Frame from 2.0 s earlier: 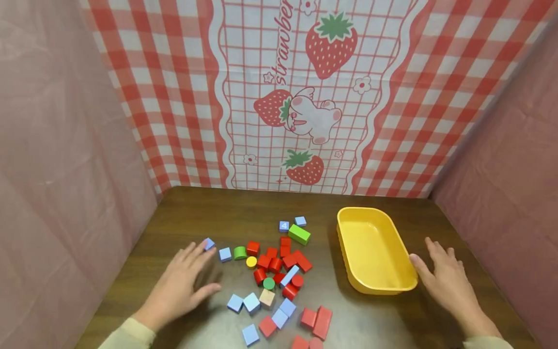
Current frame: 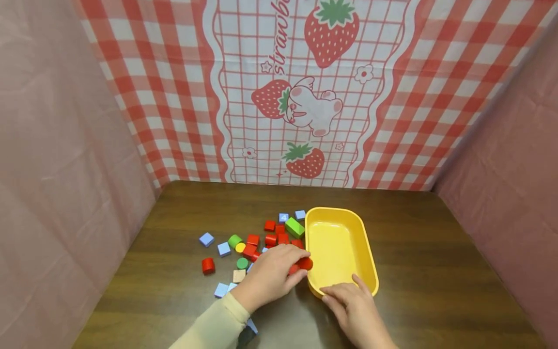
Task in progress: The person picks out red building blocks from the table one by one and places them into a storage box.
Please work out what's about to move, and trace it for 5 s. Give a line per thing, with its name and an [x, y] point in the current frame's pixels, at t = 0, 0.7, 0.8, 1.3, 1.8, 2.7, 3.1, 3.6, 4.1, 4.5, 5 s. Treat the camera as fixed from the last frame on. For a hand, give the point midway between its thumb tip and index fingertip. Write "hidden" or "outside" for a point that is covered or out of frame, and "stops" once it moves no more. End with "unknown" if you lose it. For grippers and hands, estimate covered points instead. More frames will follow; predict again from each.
red cylinder block: [306, 264] [325, 278] stops
red cylinder block: [208, 266] [208, 266] [208, 266] [205, 266] [221, 262] [242, 247] [321, 265] [326, 268] [315, 257] stops
left hand: [313, 263] [262, 249] [229, 249] [208, 264] [214, 264] [255, 247] [326, 264] [327, 262] [321, 245] [278, 268] [262, 300]
right hand: [327, 294] [328, 296] [328, 295] [343, 290] [350, 298] stops

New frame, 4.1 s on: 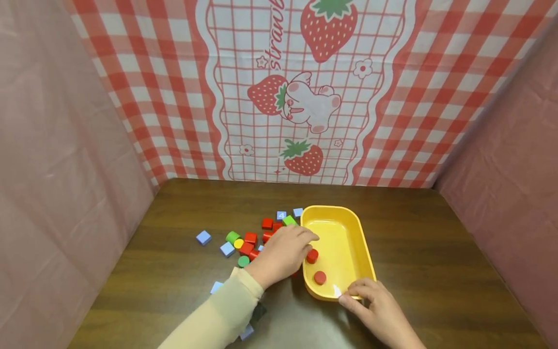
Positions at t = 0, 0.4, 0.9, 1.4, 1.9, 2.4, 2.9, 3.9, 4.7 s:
red cube block: [241, 299] [241, 299] [245, 297] [246, 296] [320, 279] [337, 279] [329, 288] stops
red cube block: [262, 280] [262, 280] [262, 280] [262, 280] [262, 280] [262, 280] [263, 280] [264, 282] [332, 265]
left hand: [318, 244] [274, 267] [258, 299] [256, 295] [328, 279] [345, 277] [316, 268] [271, 282] [336, 265]

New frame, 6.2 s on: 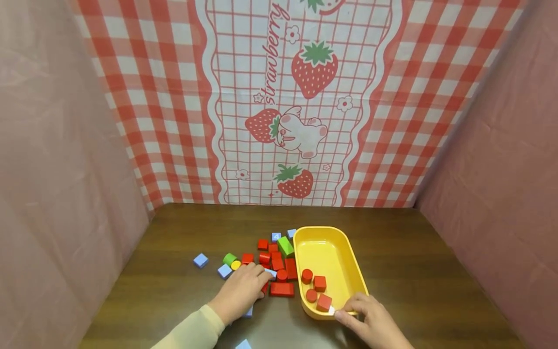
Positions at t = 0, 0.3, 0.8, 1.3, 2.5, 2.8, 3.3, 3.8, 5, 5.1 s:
red cube block: [264, 287] [281, 275] [323, 287] hidden [308, 273] stops
long red rectangular block: [282, 289] [282, 289] [282, 289] hidden [284, 288] [281, 291] [289, 274] [322, 289] [324, 282] [324, 282]
red cylinder block: [253, 275] [253, 275] [253, 275] [253, 275] [253, 275] [253, 275] [253, 275] [253, 275] [260, 281] [261, 282]
left hand: [273, 286] [293, 276] [329, 288] [323, 279] [285, 290] [284, 288] [291, 276] [324, 288] [265, 280] [266, 282]

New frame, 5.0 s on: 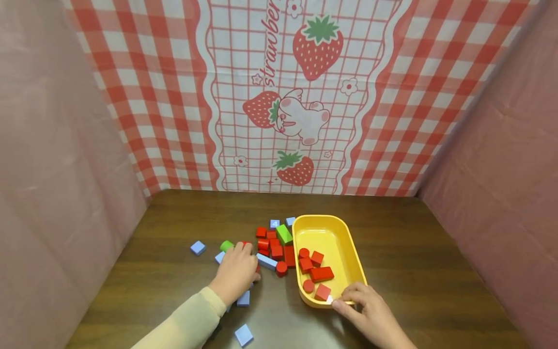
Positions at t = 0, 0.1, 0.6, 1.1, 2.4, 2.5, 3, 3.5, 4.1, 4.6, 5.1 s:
red cylinder block: [257, 271] [258, 272] [291, 275] hidden [315, 294] stops
red cube block: [240, 258] [240, 258] [240, 258] [240, 258] [260, 271] [264, 267] [305, 278] [314, 279] [309, 278] stops
left hand: [262, 271] [263, 273] [301, 274] [318, 290] [269, 271] [274, 267] [315, 278] [324, 279] [318, 276] [264, 241] [262, 240]
right hand: [340, 303] [339, 303] [340, 304] [340, 304] [340, 304] [340, 304] [340, 304] [340, 304] [362, 247] [353, 247] [355, 248]

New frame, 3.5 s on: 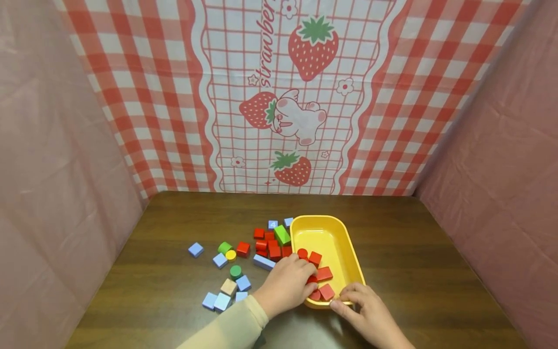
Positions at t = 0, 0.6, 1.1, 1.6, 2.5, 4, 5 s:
red cube block: [242, 249] [242, 249] [245, 246] [248, 242] [300, 254] stops
red cylinder block: [261, 246] [261, 246] [261, 246] [261, 246] hidden [299, 244] [319, 282]
left hand: [322, 280] [316, 276] [262, 242] [260, 241] [292, 248] [302, 247] [289, 253]
right hand: [338, 304] [360, 246] [351, 247] stops

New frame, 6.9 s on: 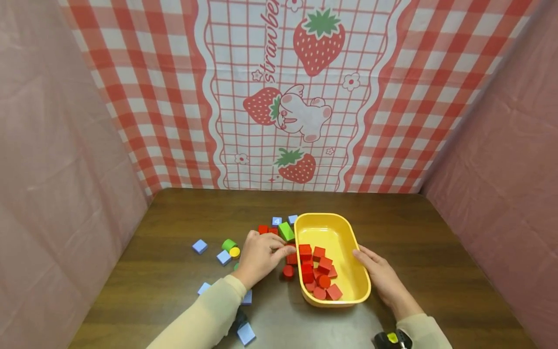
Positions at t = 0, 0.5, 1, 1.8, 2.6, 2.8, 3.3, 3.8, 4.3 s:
red cylinder block: [288, 271] [293, 274] [287, 247] [335, 273] [350, 279] stops
red cube block: [276, 242] [276, 242] [276, 242] [276, 242] [290, 245] [293, 246] [301, 248] [325, 270] [326, 271]
left hand: [297, 251] [301, 275] [296, 250] [337, 277] [288, 248] [286, 253] [311, 246] [333, 270] [281, 251]

